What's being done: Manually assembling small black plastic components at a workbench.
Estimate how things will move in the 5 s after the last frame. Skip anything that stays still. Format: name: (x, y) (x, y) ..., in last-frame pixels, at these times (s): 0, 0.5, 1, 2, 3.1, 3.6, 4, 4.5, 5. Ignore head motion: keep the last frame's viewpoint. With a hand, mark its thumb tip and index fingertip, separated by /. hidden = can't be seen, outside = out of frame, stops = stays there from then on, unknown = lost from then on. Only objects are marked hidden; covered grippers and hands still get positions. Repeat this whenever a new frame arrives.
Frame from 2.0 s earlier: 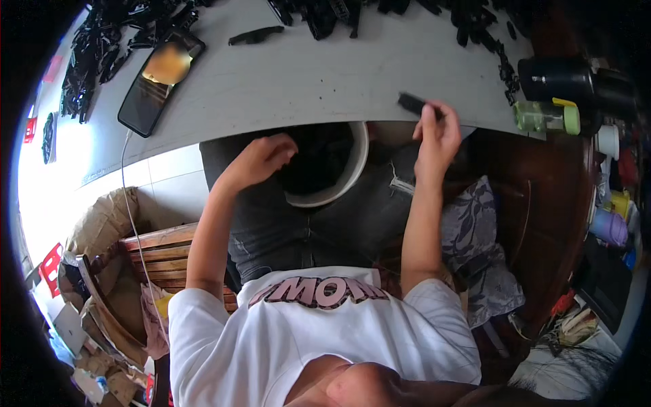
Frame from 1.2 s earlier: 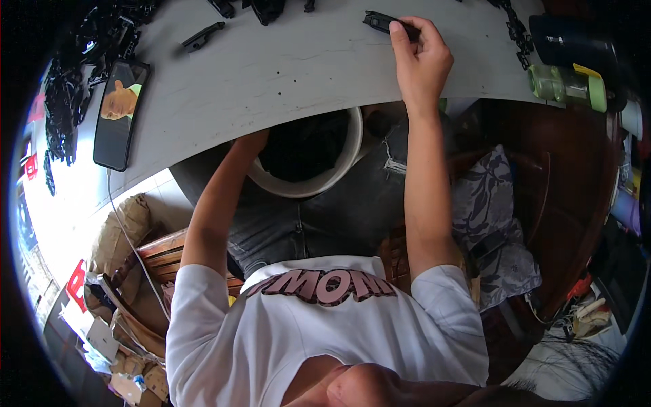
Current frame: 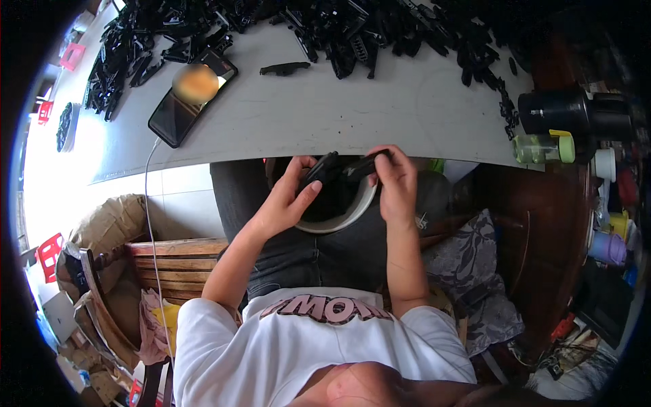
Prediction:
black plastic cover: (366, 165) (353, 169) (352, 153) hidden hidden hidden hidden hidden hidden
black plastic clip body: (318, 171) (332, 164) (336, 162) hidden hidden hidden hidden hidden hidden
black plastic clip body: (285, 68) (285, 68) (285, 68) (308, 111) hidden hidden hidden hidden hidden
black plastic cover: hidden hidden hidden (429, 75) (427, 78) (374, 107) (362, 135) (348, 161) hidden
black plastic clip body: hidden hidden hidden hidden hidden (311, 98) (340, 122) (331, 162) hidden
left hand: (318, 188)/(318, 166) (326, 176)/(329, 165) (341, 178)/(342, 149) (296, 107)/(305, 104) (312, 57)/(306, 43) (321, 111)/(312, 93) (350, 143)/(342, 118) (327, 169)/(336, 151) (312, 86)/(307, 73)
right hand: (379, 156)/(369, 154) (357, 168)/(353, 164) (347, 157)/(349, 138) (383, 111)/(387, 99) (432, 84)/(434, 75) (371, 113)/(376, 95) (355, 132)/(360, 115) (349, 165)/(347, 154) (383, 69)/(386, 55)

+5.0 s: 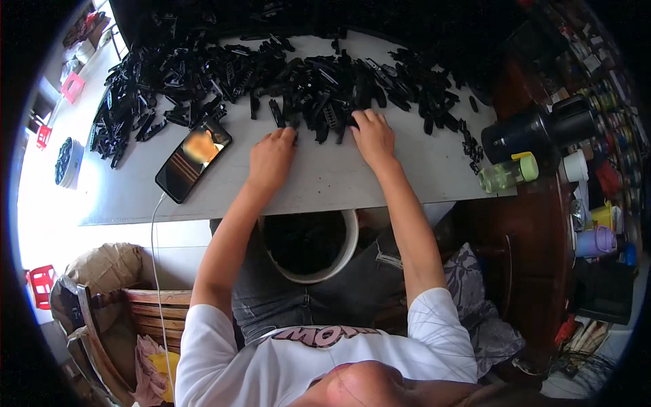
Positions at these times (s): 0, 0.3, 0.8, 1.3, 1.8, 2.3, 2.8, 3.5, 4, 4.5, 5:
black plastic clip body: (294, 133) (285, 159) (317, 190) hidden hidden hidden hidden hidden hidden hidden hidden
black plastic cover: (354, 121) (360, 145) (330, 182) hidden hidden hidden hidden hidden hidden hidden hidden
black plastic clip body: hidden hidden hidden hidden (308, 141) (297, 158) (321, 192) hidden hidden hidden hidden
black plastic cover: hidden (376, 127) (376, 127) (390, 134) (375, 127) (385, 137) (353, 196) hidden hidden hidden hidden
black plastic covers: hidden hidden hidden hidden hidden hidden hidden (428, 146) (397, 132) (375, 156) (343, 190)
black plastic clip body: hidden hidden hidden hidden hidden hidden hidden (360, 150) (323, 144) (322, 137) (309, 173)
left hand: (293, 150)/(289, 138) (278, 173)/(277, 154) (320, 202)/(321, 183) (310, 150)/(312, 137) (299, 162)/(311, 152) (295, 164)/(297, 157) (327, 206)/(324, 182) (349, 147)/(366, 134) (316, 150)/(321, 138) (315, 145)/(317, 131) (304, 170)/(313, 176)
right hand: (354, 129)/(356, 116) (355, 143)/(363, 137) (324, 191)/(330, 175) (386, 133)/(393, 122) (380, 123)/(381, 111) (382, 145)/(387, 136) (327, 200)/(336, 187) (423, 129)/(427, 128) (397, 143)/(403, 129) (375, 155)/(375, 142) (343, 193)/(342, 179)

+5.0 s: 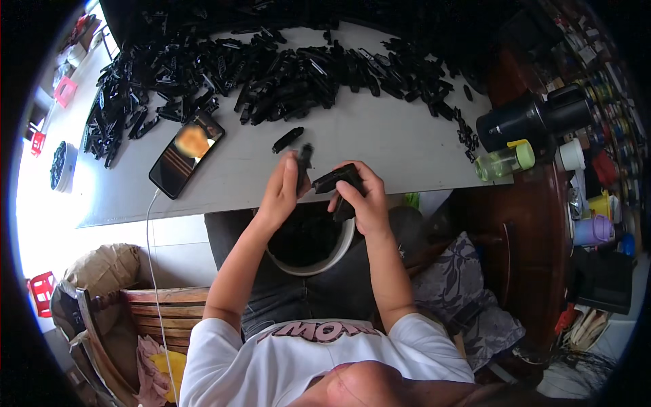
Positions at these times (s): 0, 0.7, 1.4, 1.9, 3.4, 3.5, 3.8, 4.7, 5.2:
black plastic covers: (338, 181) (332, 210) hidden hidden hidden hidden hidden hidden hidden
black plastic clip body: (303, 165) (312, 214) hidden hidden hidden hidden hidden hidden hidden
black plastic clip body: (288, 139) (288, 139) (287, 145) (284, 147) (318, 192) (329, 184) hidden hidden hidden
black plastic cover: hidden hidden hidden (361, 125) (318, 153) (318, 153) (313, 156) (324, 185) (335, 181)
black plastic clip body: hidden hidden hidden hidden hidden hidden hidden (311, 173) (318, 190)
left hand: (298, 162)/(307, 168) (313, 227)/(315, 210) (287, 149)/(285, 138) (285, 145)/(283, 142) (318, 196)/(319, 181) (315, 185)/(316, 174) (309, 123)/(300, 108) (304, 182)/(312, 175) (324, 196)/(325, 180)
right hand: (338, 184)/(337, 170) (322, 216)/(323, 203) (368, 82)/(383, 64) (356, 126)/(359, 111) (332, 189)/(332, 170) (335, 182)/(335, 164) (316, 165)/(313, 151) (331, 183)/(333, 176) (329, 178)/(332, 174)

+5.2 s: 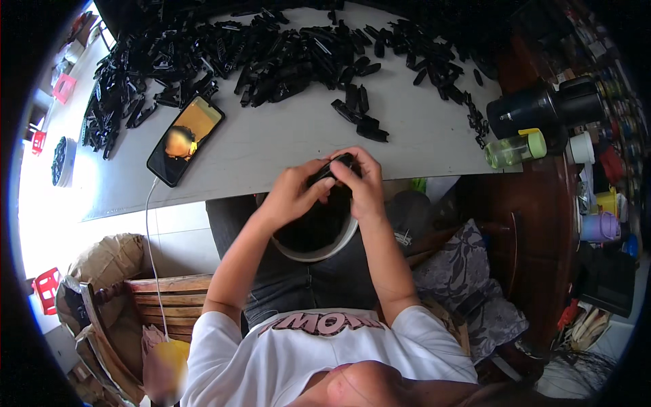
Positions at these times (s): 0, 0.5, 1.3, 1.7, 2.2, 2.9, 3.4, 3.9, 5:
black plastic cover: (344, 111) (332, 106) (345, 152) (338, 196) hidden hidden hidden hidden hidden
black plastic clip body: hidden hidden (322, 153) (320, 200) hidden hidden hidden hidden hidden
black plastic cover: (372, 133) (372, 133) (372, 133) (372, 133) (363, 138) (340, 158) (348, 157) (363, 150) hidden
black plastic clip body: hidden hidden (292, 98) (292, 98) (300, 104) (325, 164) (332, 166) (347, 158) hidden
black plastic cover: (366, 121) (366, 121) (366, 121) (366, 121) (366, 121) (366, 121) (366, 121) (366, 121) (354, 151)
left hand: (329, 180)/(330, 164) (297, 95)/(293, 81) (331, 167)/(333, 156) (321, 211)/(324, 191) (287, 115)/(290, 99) (333, 174)/(333, 153) (342, 178)/(339, 152) (336, 156)/(339, 137) (332, 157)/(332, 141)
right hand: (335, 162)/(338, 157) (342, 111)/(342, 109) (334, 159)/(342, 130) (330, 200)/(335, 188) (373, 146)/(375, 134) (342, 161)/(349, 140) (349, 165)/(354, 134) (364, 149)/(367, 137) (343, 152)/(347, 147)

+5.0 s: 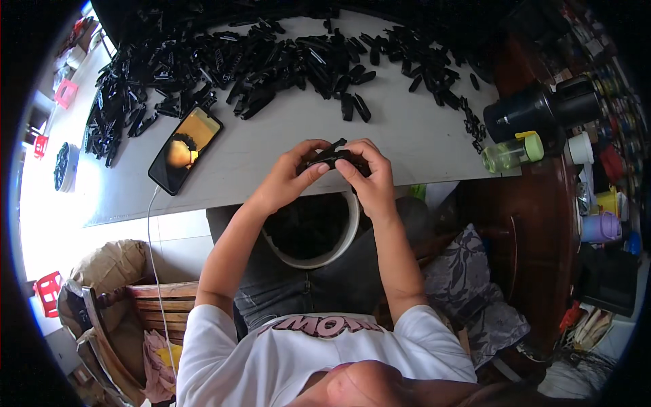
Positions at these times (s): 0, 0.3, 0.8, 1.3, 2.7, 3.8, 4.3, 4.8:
black plastic clip body: (323, 154) (321, 153) (329, 170) hidden hidden hidden hidden hidden
black plastic cover: (361, 107) (361, 107) (361, 107) (362, 110) (337, 195) hidden hidden hidden
black plastic clip body: hidden hidden hidden (260, 106) (314, 200) hidden hidden hidden
black plastic cover: (347, 107) (347, 107) (347, 107) (347, 107) (347, 107) (340, 140) (339, 128) hidden
black plastic clip body: hidden hidden hidden hidden (275, 102) (320, 144) (330, 138) hidden
black plastic clip body: hidden hidden hidden hidden (292, 97) (292, 97) (292, 97) (296, 119)
left hand: (327, 165)/(327, 149) (308, 147)/(324, 152) (338, 181)/(340, 165) (266, 115)/(255, 104) (311, 213)/(310, 193) (329, 157)/(322, 143) (317, 151)/(325, 132) (289, 125)/(292, 113)
right hand: (338, 159)/(342, 155) (349, 160)/(347, 156) (341, 162)/(344, 153) (373, 120)/(369, 108) (322, 203)/(324, 192) (331, 141)/(333, 134) (339, 127)/(340, 114) (344, 99)/(350, 94)

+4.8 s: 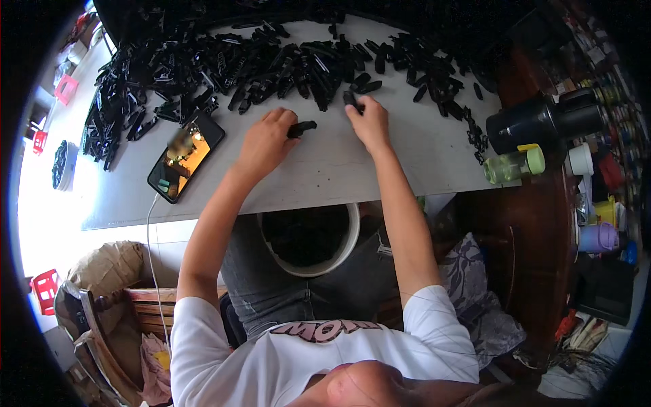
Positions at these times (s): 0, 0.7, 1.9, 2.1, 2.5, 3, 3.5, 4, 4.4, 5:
black plastic clip body: (300, 128) (331, 155) hidden hidden hidden hidden hidden hidden hidden hidden
black plastic cover: (352, 102) (356, 159) hidden hidden hidden hidden hidden hidden hidden hidden
black plastic clip body: hidden hidden (312, 144) (310, 161) (313, 199) hidden hidden hidden hidden hidden
black plastic cover: hidden hidden (345, 147) (341, 161) (336, 196) hidden hidden hidden hidden hidden
black plastic cover: (370, 86) (370, 86) (370, 86) (370, 86) (370, 86) (343, 99) (337, 140) (359, 144) (334, 159) (329, 158)
black plastic clip body: hidden hidden hidden hidden hidden hidden hidden (285, 117) (319, 164) (316, 172)
bunch of black plastic parts: hidden hidden hidden hidden (273, 83) (283, 80) (275, 112) (261, 116) stops
left hand: (291, 133)/(295, 121) (333, 165)/(337, 147) (321, 153)/(315, 138) (320, 172)/(322, 156) (315, 205)/(322, 188) (305, 95)/(301, 69) (285, 133)/(294, 109) (292, 129)/(286, 114) (330, 179)/(324, 157) (327, 180)/(327, 163)
right hand: (348, 108)/(354, 102) (340, 148)/(342, 138) (328, 149)/(327, 139) (322, 165)/(328, 148) (325, 202)/(332, 194) (341, 109)/(341, 93) (341, 145)/(339, 130) (350, 144)/(357, 128) (331, 160)/(341, 142) (327, 156)/(329, 146)

